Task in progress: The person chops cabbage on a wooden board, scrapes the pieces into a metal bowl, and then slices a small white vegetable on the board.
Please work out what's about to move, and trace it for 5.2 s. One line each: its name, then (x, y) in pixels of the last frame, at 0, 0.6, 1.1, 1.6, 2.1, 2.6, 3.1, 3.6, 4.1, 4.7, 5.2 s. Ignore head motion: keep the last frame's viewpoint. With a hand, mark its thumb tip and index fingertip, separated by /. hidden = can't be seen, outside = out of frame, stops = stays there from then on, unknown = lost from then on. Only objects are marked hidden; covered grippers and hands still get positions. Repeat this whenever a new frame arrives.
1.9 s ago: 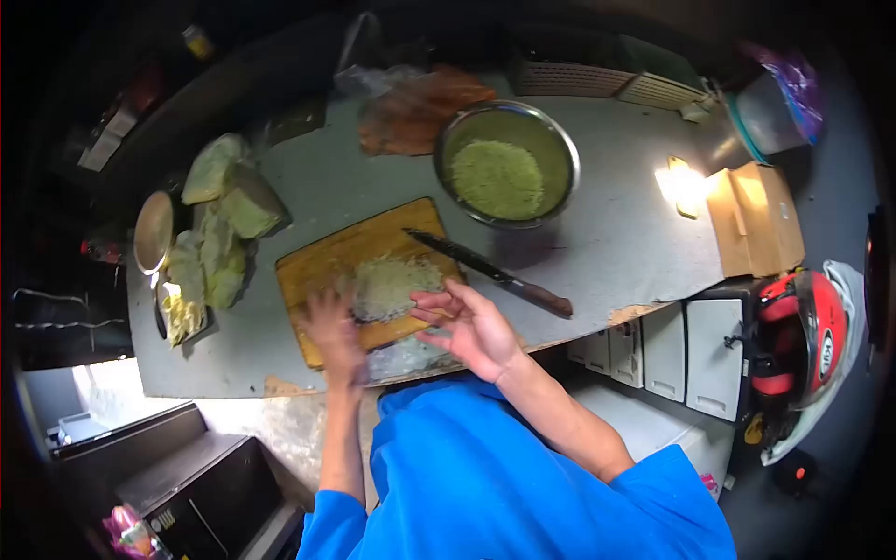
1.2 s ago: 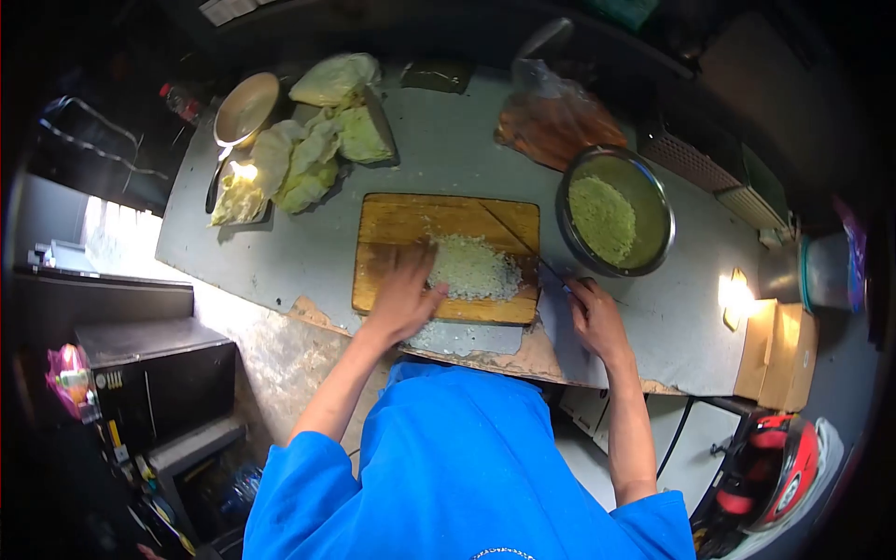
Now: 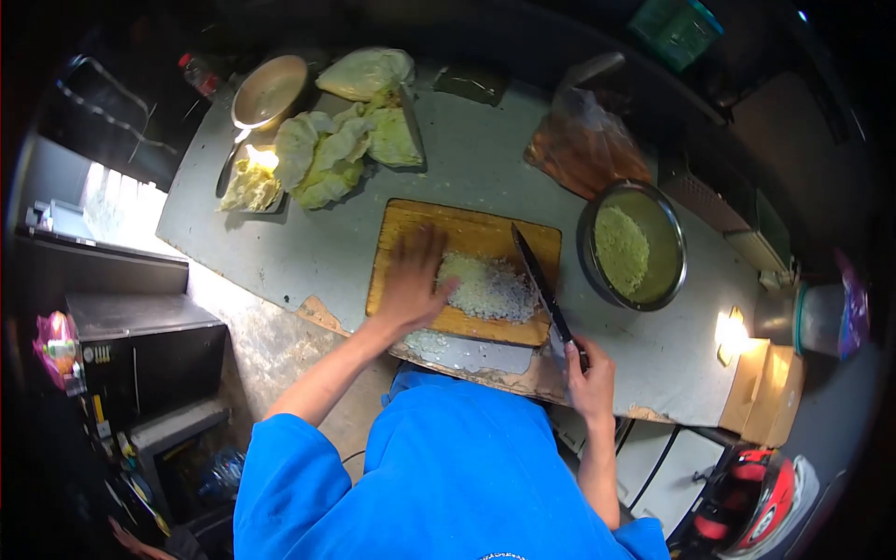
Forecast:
black-bladed kitchen knife: (547, 297) (545, 333) (538, 339) (548, 332) (538, 326) (530, 317) (525, 317) (527, 318) (530, 320) (520, 309) (516, 307)
pile of finely chopped cabbage: (487, 287) (503, 292) (510, 297) (508, 295) stops
left hand: (453, 276)/(432, 229) (492, 300)/(489, 247) (499, 325)/(510, 262) (495, 328)/(505, 257) (505, 325)/(516, 255) (508, 324)/(528, 258) (505, 320)/(526, 274) (500, 316)/(519, 277) (500, 315)/(519, 278) stops
right hand: (570, 347)/(572, 338) (544, 383)/(546, 375) (529, 387)/(521, 394) (535, 383)/(527, 399) (530, 376)/(525, 388) (517, 367)/(511, 381) (506, 364)/(494, 379) (514, 361)/(495, 382) (514, 366)/(512, 363) (493, 363)/(520, 344) (483, 361)/(508, 338)

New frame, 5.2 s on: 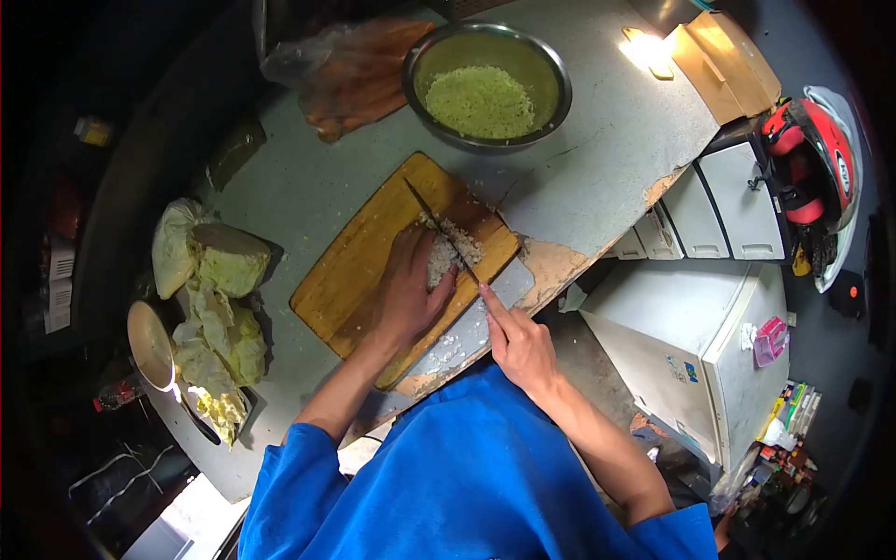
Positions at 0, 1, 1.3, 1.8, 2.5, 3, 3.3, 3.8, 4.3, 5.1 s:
black-bladed kitchen knife: (458, 255) (449, 252) (448, 252) (441, 255) (435, 261) (421, 265) (421, 267) (415, 268) (414, 277) (410, 294)
left hand: (452, 268)/(431, 231) (445, 284)/(417, 234) (446, 284)/(418, 233) (438, 286)/(418, 243) (426, 301)/(404, 255) (420, 300)/(407, 264) (410, 303)/(399, 273) (405, 304)/(395, 278) (400, 301)/(397, 282) (406, 315)/(399, 296)
right hand: (490, 320)/(484, 284) (490, 325)/(482, 285) (487, 322)/(480, 285) (477, 323)/(467, 286) (474, 327)/(464, 290) (464, 328)/(452, 297) (464, 333)/(452, 299) (460, 335)/(447, 297) (456, 339)/(443, 306) (455, 357)/(442, 324)

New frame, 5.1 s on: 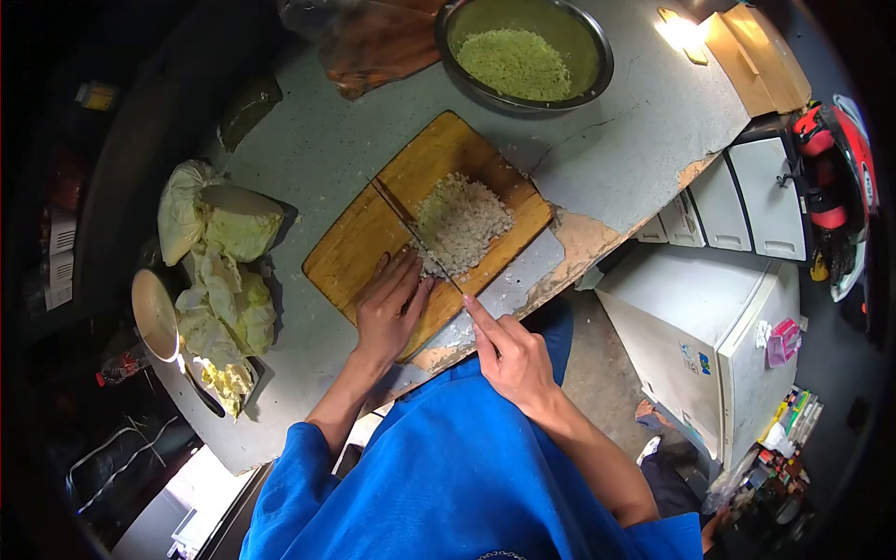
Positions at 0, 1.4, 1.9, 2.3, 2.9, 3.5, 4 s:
black-bladed kitchen knife: (435, 260) (440, 264) (449, 269) (462, 264) (469, 264) (476, 262) (476, 257)
left hand: (429, 283)/(422, 263) (427, 278)/(421, 265) (415, 269)/(408, 248) (398, 256)/(411, 241) (394, 251)/(408, 239) (398, 255)/(408, 240) (416, 269)/(412, 245)
right hand: (480, 331)/(468, 295) (482, 327)/(472, 291) (511, 315)/(495, 285) (526, 299)/(498, 273) (519, 293)/(537, 280) (527, 287)/(551, 282) (532, 280)/(556, 271)

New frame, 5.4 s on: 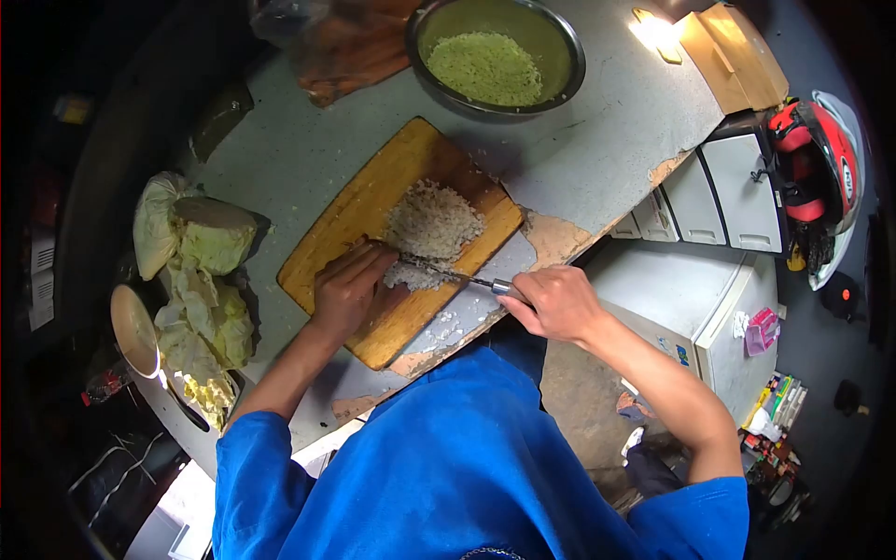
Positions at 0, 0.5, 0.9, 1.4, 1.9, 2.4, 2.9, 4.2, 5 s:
black-bladed kitchen knife: (454, 274) (443, 261) (476, 275) (511, 246) (552, 236) (569, 212) (503, 185) (476, 177) (446, 248)
left hand: (397, 284)/(391, 257) (469, 324)/(479, 290) (421, 280)/(396, 236) (483, 283)/(414, 230) (459, 277)/(391, 244) (458, 265)/(390, 252) (477, 218)/(376, 212) (398, 252)/(348, 233) (313, 304)/(330, 253)
right hand: (502, 300)/(526, 294) (505, 304)/(511, 341) (528, 312)/(556, 345) (577, 257)/(598, 266) (631, 244)/(620, 228) (647, 217)/(636, 201) (569, 213)/(557, 201) (535, 217)/(532, 195) (521, 285)/(523, 264)

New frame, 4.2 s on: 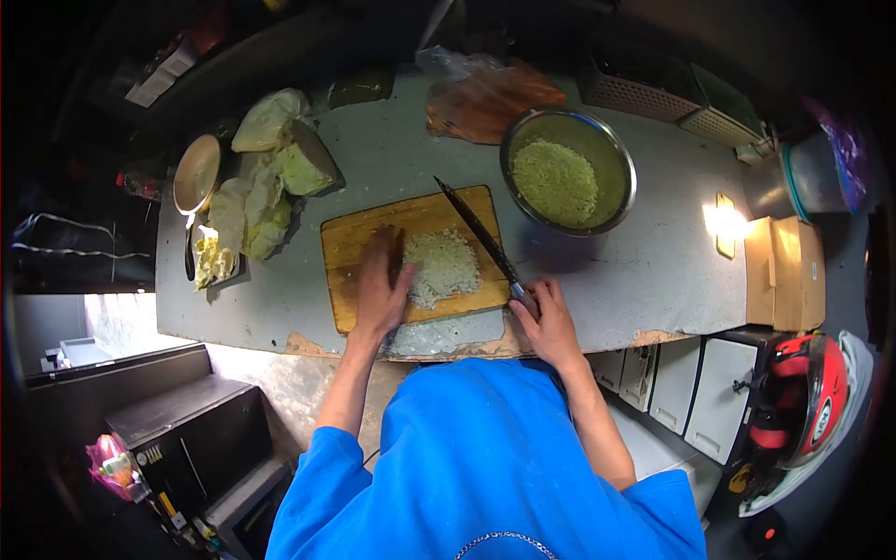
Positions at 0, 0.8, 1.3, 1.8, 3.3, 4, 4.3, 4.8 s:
black-bladed kitchen knife: (494, 252) (436, 279) (501, 256) (511, 253) (639, 154) (509, 254) (505, 252) (530, 244)
wooden cutting board: (416, 258) (416, 258) (411, 260) (412, 268) (470, 191) (455, 201) stops
pile of finely chopped cabbage: (441, 266) (441, 266) (439, 266) (437, 279) (513, 193) (505, 186) (507, 184) (512, 180)
left hand: (410, 263)/(389, 230) (335, 256)/(369, 234) (339, 272)/(329, 271) (319, 272)/(332, 275) (361, 226)/(370, 211) (379, 236)/(378, 234) stops
right hand: (515, 304)/(525, 289) (464, 332)/(477, 322) (500, 301)/(508, 282) (497, 316)/(504, 314) (606, 233)/(627, 231) (557, 302)/(558, 317) (549, 301)/(548, 312) (568, 288)/(569, 304)

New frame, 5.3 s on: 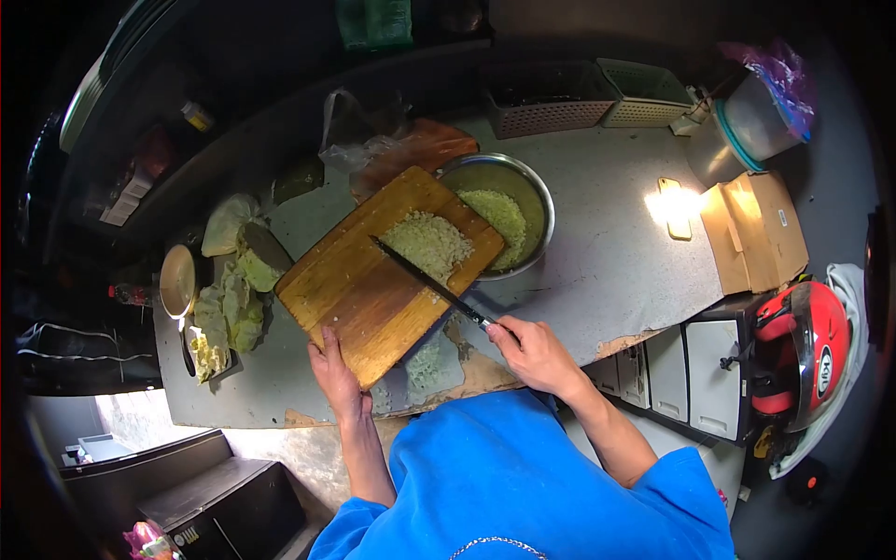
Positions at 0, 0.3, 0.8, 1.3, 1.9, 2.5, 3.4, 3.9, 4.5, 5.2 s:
black-bladed kitchen knife: (449, 295) (459, 284) (482, 261) (496, 249) (519, 233) (429, 272) (498, 266) (473, 309) (485, 313) (461, 273)
pile of finely chopped cabbage: (427, 244) (436, 236) (455, 218) (472, 209) hidden hidden hidden hidden hidden hidden
left hand: (324, 329)/(328, 321) (329, 325)/(334, 318) (339, 328)/(344, 323) (340, 330)/(344, 324) (338, 333)/(343, 326) (344, 335)/(343, 326) (342, 336)/(340, 327) stops
right hand: (492, 328)/(498, 340) (501, 315)/(506, 328) (525, 291)/(527, 303) (535, 278)/(539, 297) (554, 262)/(555, 275) (466, 299)/(471, 315) (532, 303)/(532, 321) (520, 337)/(522, 349) (527, 341)/(531, 355) (496, 311)/(502, 331)

